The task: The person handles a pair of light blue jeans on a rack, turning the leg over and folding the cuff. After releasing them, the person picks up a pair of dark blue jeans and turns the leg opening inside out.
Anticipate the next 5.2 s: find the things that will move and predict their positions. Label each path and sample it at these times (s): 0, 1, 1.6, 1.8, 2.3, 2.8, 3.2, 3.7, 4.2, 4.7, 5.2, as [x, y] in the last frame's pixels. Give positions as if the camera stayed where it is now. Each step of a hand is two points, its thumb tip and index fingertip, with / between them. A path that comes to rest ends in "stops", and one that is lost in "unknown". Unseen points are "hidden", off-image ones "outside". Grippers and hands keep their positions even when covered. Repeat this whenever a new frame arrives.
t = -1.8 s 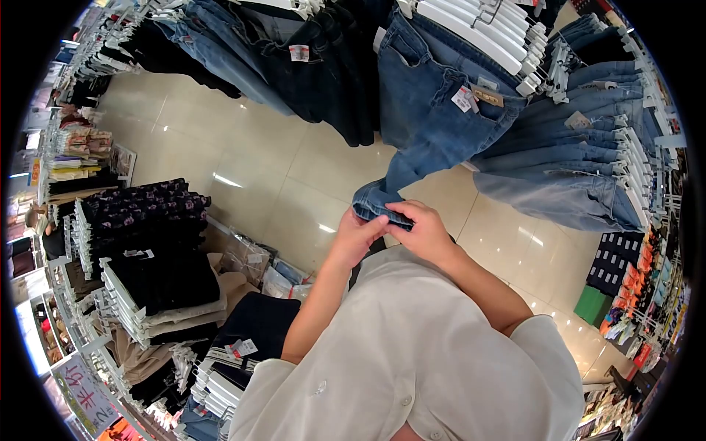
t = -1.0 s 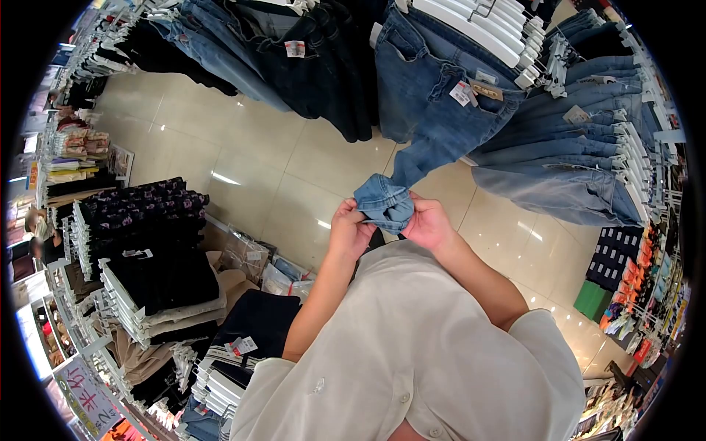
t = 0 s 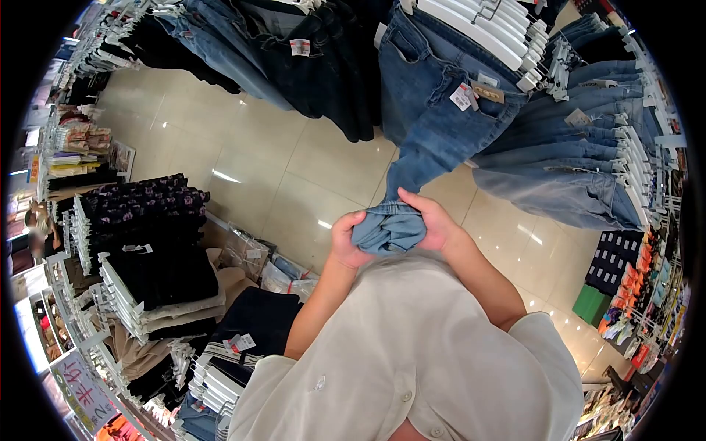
light blue jeans: [435, 128] [432, 125] [435, 126] [434, 126] [434, 125] [433, 125] [430, 127] [426, 124] [405, 133] [395, 155] [389, 156]
right hand: [402, 192]/[389, 206] outside [570, 422]/outside [573, 420]/outside [578, 415]/outside outside/[548, 432] outside/[533, 434] outside [399, 191]/[407, 190] [370, 232]/[372, 226] [379, 228]/[363, 234]

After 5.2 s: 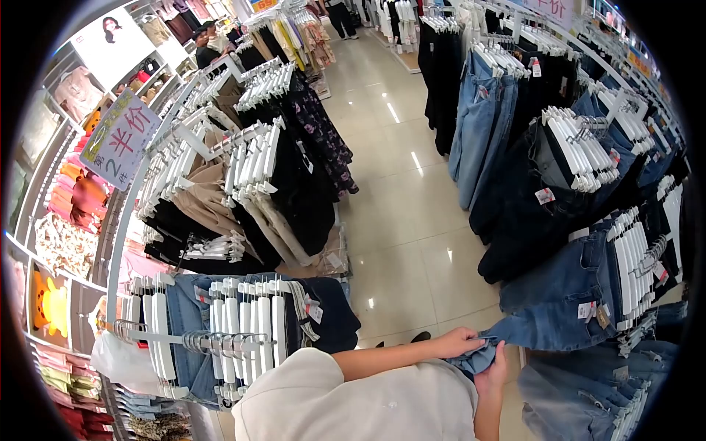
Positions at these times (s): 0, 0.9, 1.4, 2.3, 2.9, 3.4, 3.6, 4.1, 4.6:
light blue jeans: [548, 309] [609, 327] [626, 322] [635, 317] [628, 324] [621, 310] [611, 295] [569, 283] [571, 230]
left hand: [483, 342]/[475, 349] [483, 315]/[485, 321] [495, 319]/[497, 323] [491, 343]/[493, 335] [494, 341]/[498, 331] [494, 337]/[503, 326] [493, 336]/[501, 330] [476, 320]/[476, 319] [454, 296]/[454, 297]
right hand: [504, 341]/[489, 337] [511, 347]/[504, 343] [519, 343]/[513, 337] [507, 353]/[512, 350] [503, 357]/[511, 357] [493, 357]/[501, 357] [508, 353]/[511, 350] [511, 363]/[515, 358] [508, 292]/[516, 284]

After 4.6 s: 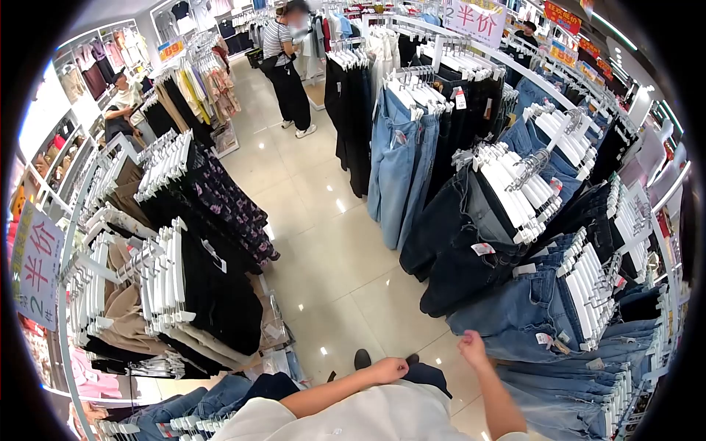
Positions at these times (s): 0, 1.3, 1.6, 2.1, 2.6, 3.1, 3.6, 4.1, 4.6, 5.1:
dark blue jeans: [458, 256] [447, 247] [449, 251] [447, 259] [434, 261] [440, 270] [446, 281] [451, 274] [463, 267] [465, 264]
left hand: [405, 372]/[405, 371] [404, 329]/[406, 327] [394, 321]/[396, 320] [387, 318]/[388, 320] [378, 291]/[398, 300] [333, 284]/[342, 280] [294, 283]/[301, 278] [363, 285]/[363, 272] [404, 294]/[398, 287] [417, 310]/[416, 298]
right hand: [459, 343]/[465, 332] [444, 284]/[451, 280] [444, 288]/[449, 287] [428, 298]/[434, 294] [404, 292]/[401, 288] [441, 302]/[425, 287] [454, 306]/[445, 294] [444, 308]/[452, 308] [437, 294]/[434, 294] [414, 295]/[417, 287]

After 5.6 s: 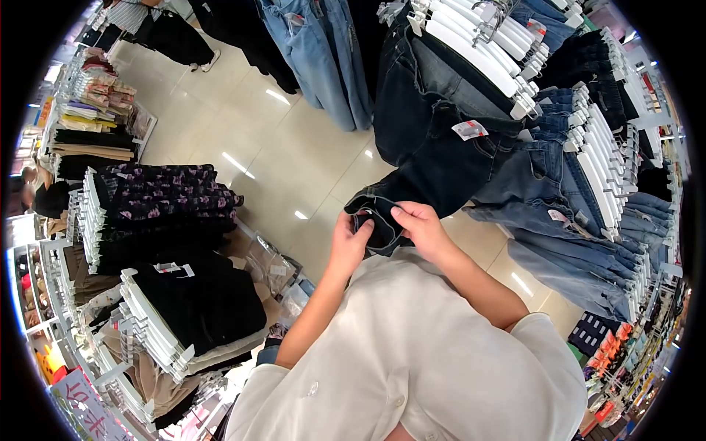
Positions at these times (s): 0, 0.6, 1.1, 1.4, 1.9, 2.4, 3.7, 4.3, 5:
left hand: [371, 219]/[366, 209] [382, 218]/[371, 212] [355, 213]/[360, 203] [339, 213]/[360, 207] [319, 209]/[345, 204] [328, 213]/[346, 206] [340, 220]/[337, 227] [327, 233]/[324, 229] [318, 234]/[315, 235]
right hand: [395, 208]/[384, 213] [399, 208]/[389, 208] [419, 193]/[404, 189] [428, 188]/[409, 190] [436, 181]/[415, 191] [433, 191]/[425, 191] [429, 207]/[436, 201] [449, 204]/[455, 200] [456, 210]/[461, 209]

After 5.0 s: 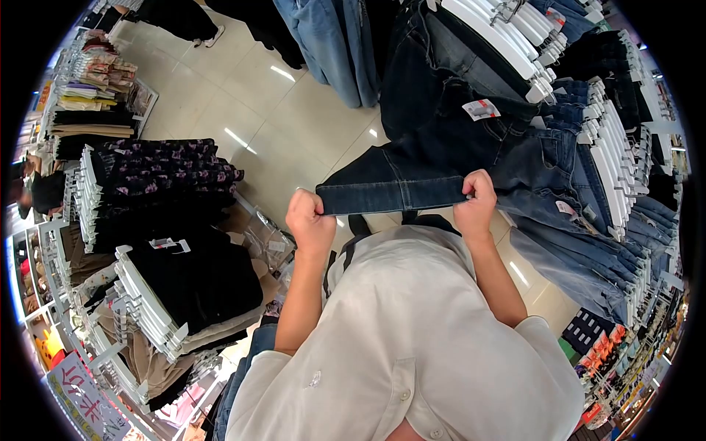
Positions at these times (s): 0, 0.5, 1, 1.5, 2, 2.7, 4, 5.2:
dark blue jeans: [438, 132] [438, 131] [438, 132] [437, 131] [436, 131] [437, 135] [450, 143] [445, 149]
left hand: [318, 209]/[315, 210] [311, 207]/[310, 208] [314, 205]/[309, 209] [326, 195]/[329, 186] [324, 192]/[339, 180] [308, 194]/[334, 181] [360, 190]/[368, 202] [386, 215]/[395, 224]
right hand: [464, 191]/[470, 190] [474, 193]/[478, 189] [468, 188]/[475, 186] [451, 178]/[448, 167] [449, 173]/[426, 171] [451, 187]/[423, 188] [411, 177]/[394, 193] [478, 111]/[473, 105]

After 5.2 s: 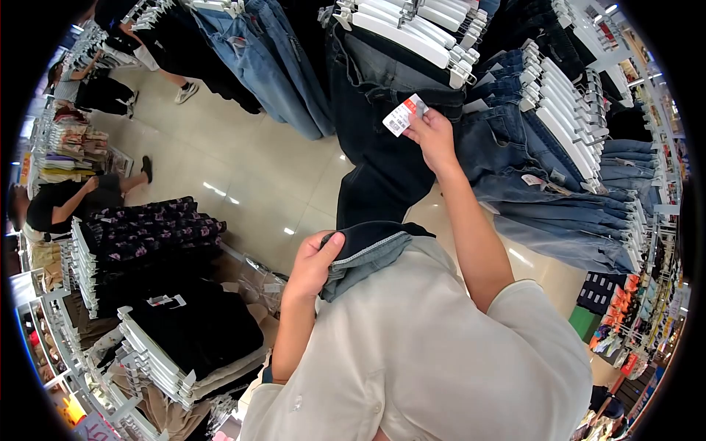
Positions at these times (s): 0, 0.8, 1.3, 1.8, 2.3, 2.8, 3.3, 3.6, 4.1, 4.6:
dark blue jeans: [384, 160] [389, 158] [385, 150] [382, 149] [378, 150] [400, 151] [403, 140] [398, 140] [394, 139] [394, 144]
left hand: [339, 235]/[351, 241] [326, 214]/[344, 215] [326, 207]/[345, 209] [329, 209]/[345, 210] [326, 212]/[342, 214] [329, 215]/[338, 222] [319, 197]/[326, 203] [322, 194]/[328, 199] [319, 201]/[326, 206] [316, 212]/[318, 212]
right hand: [411, 114]/[406, 110] [410, 131]/[403, 120] [362, 210]/[354, 215] [370, 184]/[366, 195] [371, 184]/[369, 196] [352, 220]/[356, 221] [363, 191]/[366, 195] [359, 186]/[362, 191] [366, 182]/[370, 186] [370, 222]/[372, 206]

